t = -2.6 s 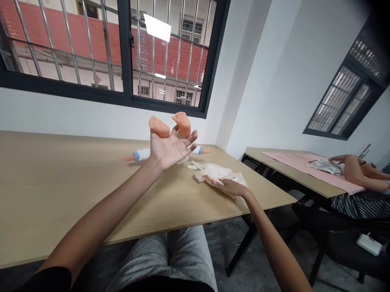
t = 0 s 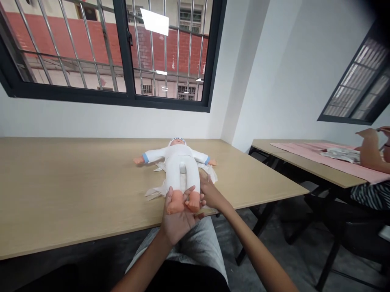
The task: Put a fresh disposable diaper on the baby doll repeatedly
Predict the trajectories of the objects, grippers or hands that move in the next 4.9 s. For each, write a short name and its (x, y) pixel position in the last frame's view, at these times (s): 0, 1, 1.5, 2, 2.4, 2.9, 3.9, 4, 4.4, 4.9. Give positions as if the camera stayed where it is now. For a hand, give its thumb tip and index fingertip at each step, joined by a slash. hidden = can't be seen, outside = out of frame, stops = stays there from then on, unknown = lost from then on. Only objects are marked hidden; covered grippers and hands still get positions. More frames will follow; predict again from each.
right hand: (196, 191)/(189, 179) (207, 185)/(206, 176) (207, 185)/(205, 177) (208, 186)/(207, 179) (201, 168)/(198, 168) (207, 161)/(208, 162) (198, 162)/(196, 158) (189, 176)/(185, 171) (197, 187)/(192, 188) (199, 188)/(190, 183)

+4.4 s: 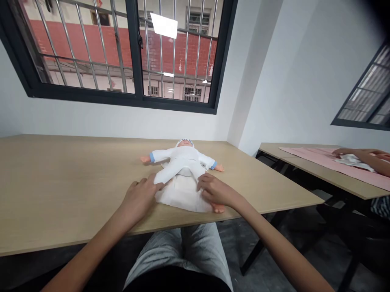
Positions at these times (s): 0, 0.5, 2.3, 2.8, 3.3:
baby doll in white outfit: (185, 160) (185, 159) (189, 170) stops
white disposable diaper: (183, 188) (185, 188) hidden (188, 161) (187, 162)

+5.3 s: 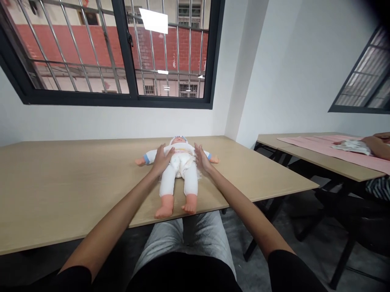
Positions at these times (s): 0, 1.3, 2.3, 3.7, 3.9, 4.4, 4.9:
right hand: (199, 145)/(191, 144) (200, 165)/(201, 159) (202, 155)/(201, 155) (196, 154)/(196, 149) (203, 151)/(204, 146) stops

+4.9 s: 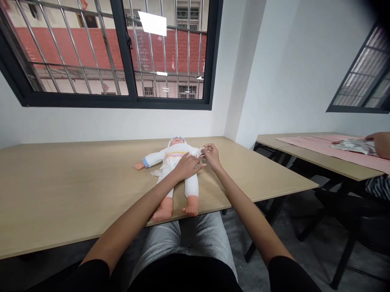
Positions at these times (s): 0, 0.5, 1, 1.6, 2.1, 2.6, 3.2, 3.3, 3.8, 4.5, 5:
left hand: (205, 166)/(198, 167) (205, 167)/(203, 164) (204, 166)/(204, 164) (204, 165)/(204, 160) (161, 166)/(158, 166) (165, 163)/(162, 163) (159, 161)/(150, 163) (157, 171)/(150, 170) (159, 158)/(159, 157) (176, 154)/(176, 155) (179, 156)/(180, 154)
right hand: (203, 151)/(205, 147) (197, 152)/(198, 149) (194, 151)/(191, 148) (199, 149)/(194, 148) (202, 150)/(199, 152) (202, 153)/(200, 153) (201, 153)/(199, 154) (201, 153)/(198, 154) (200, 153)/(198, 154) (191, 156)/(190, 153) (192, 156)/(190, 154)

